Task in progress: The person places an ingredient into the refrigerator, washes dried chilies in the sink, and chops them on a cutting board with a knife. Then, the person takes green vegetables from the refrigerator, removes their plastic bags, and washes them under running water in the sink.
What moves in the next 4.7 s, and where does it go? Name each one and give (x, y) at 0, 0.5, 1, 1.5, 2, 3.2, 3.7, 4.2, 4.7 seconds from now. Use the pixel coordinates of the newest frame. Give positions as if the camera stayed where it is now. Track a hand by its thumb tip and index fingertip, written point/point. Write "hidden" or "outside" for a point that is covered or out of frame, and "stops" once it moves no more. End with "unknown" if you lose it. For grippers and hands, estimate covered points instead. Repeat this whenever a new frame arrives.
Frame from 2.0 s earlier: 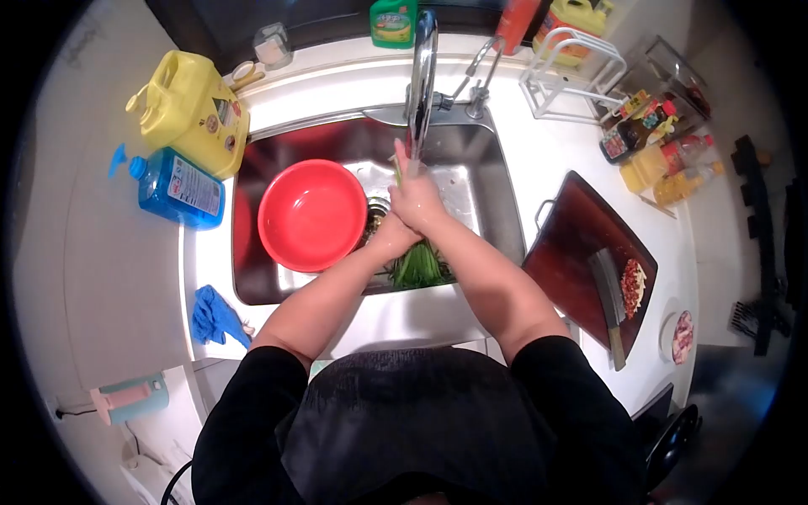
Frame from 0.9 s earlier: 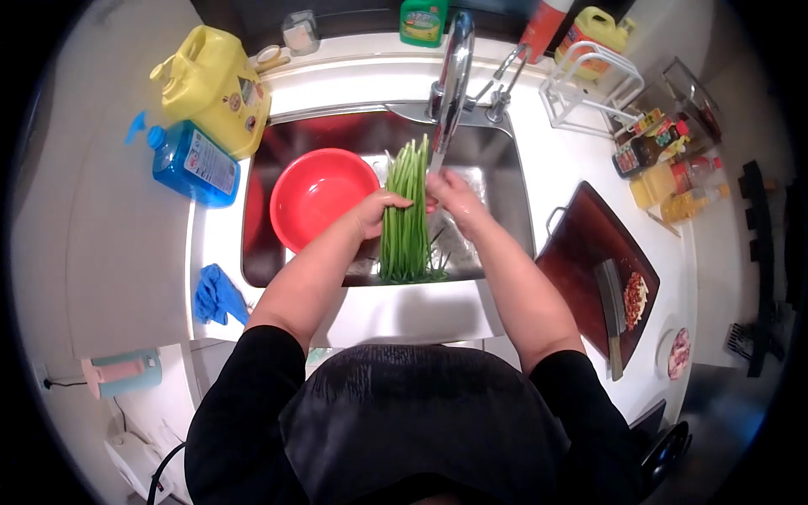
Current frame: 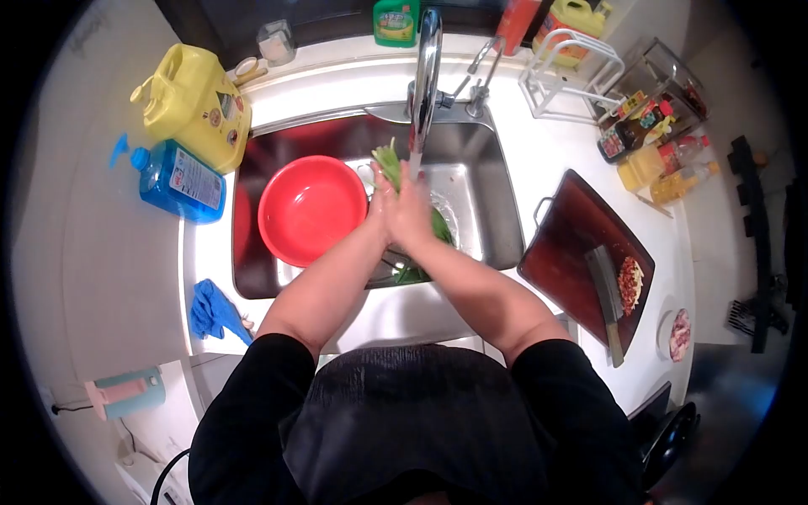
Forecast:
bunch of green chives: (410, 212) (410, 198) (411, 208) (406, 207) (404, 210) (408, 201) (398, 204) (439, 166) (493, 144)
left hand: (375, 166)/(417, 165) (376, 173)/(406, 165) (381, 168)/(413, 174) (388, 172)/(407, 178) (383, 176)/(415, 176) (377, 157)/(422, 163) (418, 220)/(407, 183) (421, 202)/(412, 179) (392, 226)/(391, 215)
right hand: (395, 174)/(406, 167) (383, 179)/(407, 158) (422, 162)/(415, 157) (389, 183)/(406, 170) (405, 176)/(413, 170) (387, 182)/(403, 161) (389, 166)/(401, 156) (459, 120)/(458, 121) (560, 77)/(555, 79)

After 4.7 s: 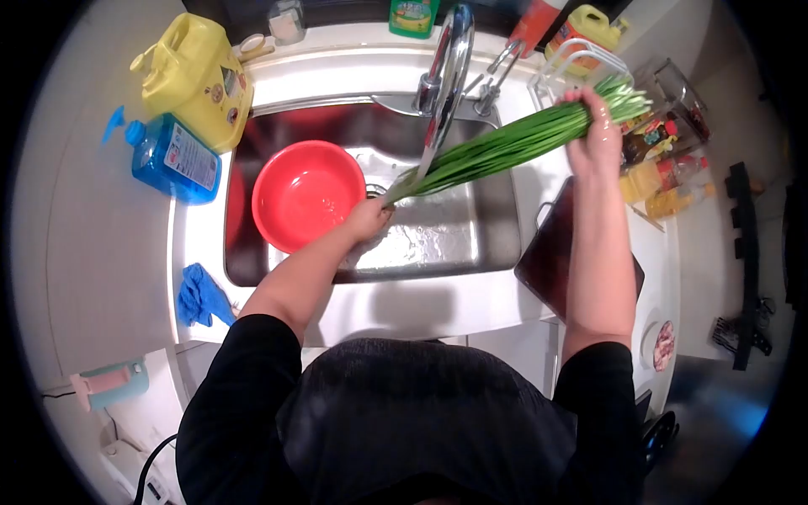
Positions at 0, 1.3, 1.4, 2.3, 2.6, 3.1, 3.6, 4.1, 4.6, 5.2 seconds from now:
bunch of green chives: (505, 146) (404, 211) (404, 210) (403, 220) (410, 220) (386, 209) (400, 206) (410, 206) stops
left hand: (391, 218)/(390, 207) (401, 180)/(411, 190) (396, 181)/(406, 190) (417, 217)/(421, 214) (427, 224)/(429, 216) (400, 199)/(405, 190) (404, 192)/(414, 185) (411, 186)/(418, 182) (412, 186)/(424, 183) (421, 199)/(428, 198)
right hand: (583, 90)/(577, 91) (418, 169)/(413, 163) (426, 164)/(416, 158) (410, 151)/(411, 148) (405, 150)/(411, 149) (451, 148)/(436, 146) (417, 173)/(408, 159) (426, 163)/(418, 157) (430, 164)/(418, 160) (409, 173)/(407, 166)

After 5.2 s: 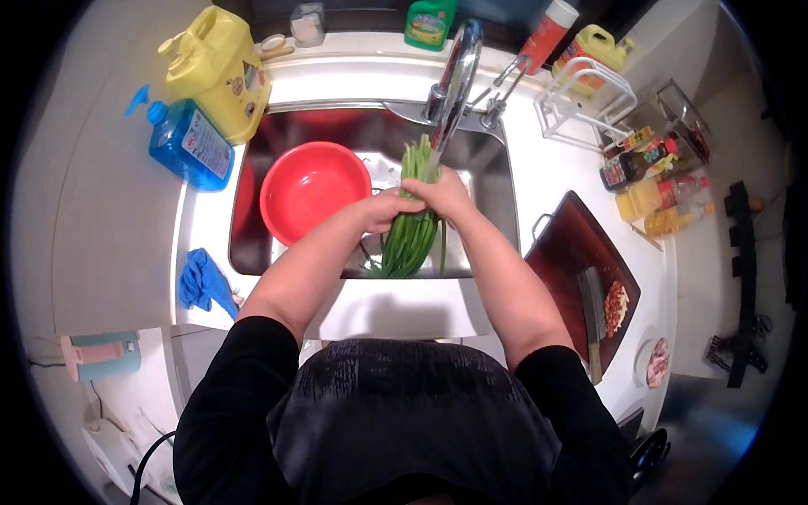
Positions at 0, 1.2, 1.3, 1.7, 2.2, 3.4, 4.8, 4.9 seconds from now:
bunch of green chives: (414, 212) (485, 160) (491, 157) (440, 193) (417, 211) (407, 215) (424, 205) (426, 213)
left hand: (424, 201)/(431, 201) (425, 216)/(422, 213) (410, 225)/(407, 216) (439, 226)/(441, 164) (416, 196)/(432, 200) (416, 214)/(425, 218) (414, 164)/(440, 172) (423, 166)/(447, 177)
right hand: (414, 175)/(413, 169) (552, 98)/(548, 107) (567, 94)/(566, 97) (454, 146)/(455, 145) (440, 169)/(427, 167) (402, 177)/(419, 160) (414, 162)/(437, 160) (426, 158)/(447, 158)

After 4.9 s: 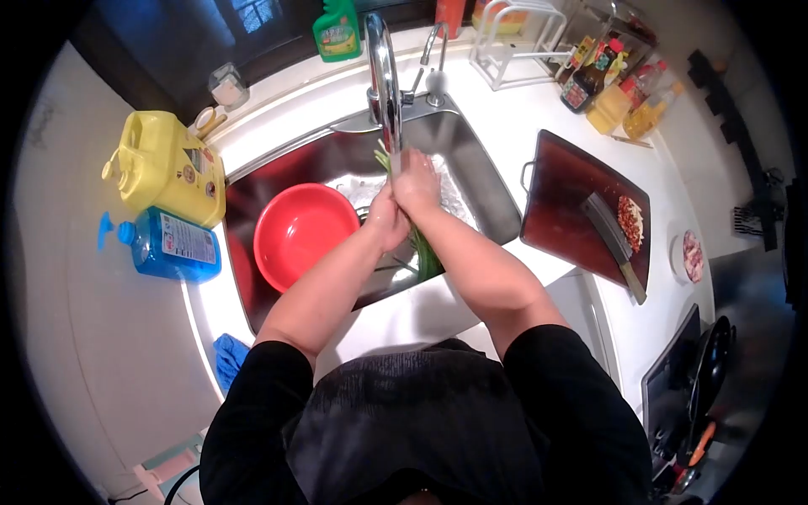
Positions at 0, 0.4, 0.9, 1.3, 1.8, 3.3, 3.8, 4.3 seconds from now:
bunch of green chives: (412, 215) (411, 215) (406, 215) (400, 202) (463, 123) (401, 223) (421, 223) (426, 209)
left hand: (388, 172)/(416, 172) (404, 185)/(406, 173) (377, 163)/(413, 174) (417, 210)/(390, 166) (390, 231)/(389, 224) (411, 217)/(410, 199) (436, 228)/(431, 208) (450, 214)/(443, 209)
right hand: (388, 163)/(408, 153) (402, 158)/(391, 159) (377, 191)/(388, 158) (400, 163)/(395, 156) (497, 40)/(494, 39) (379, 199)/(398, 175) (465, 228)/(462, 198) (455, 177)/(449, 152)

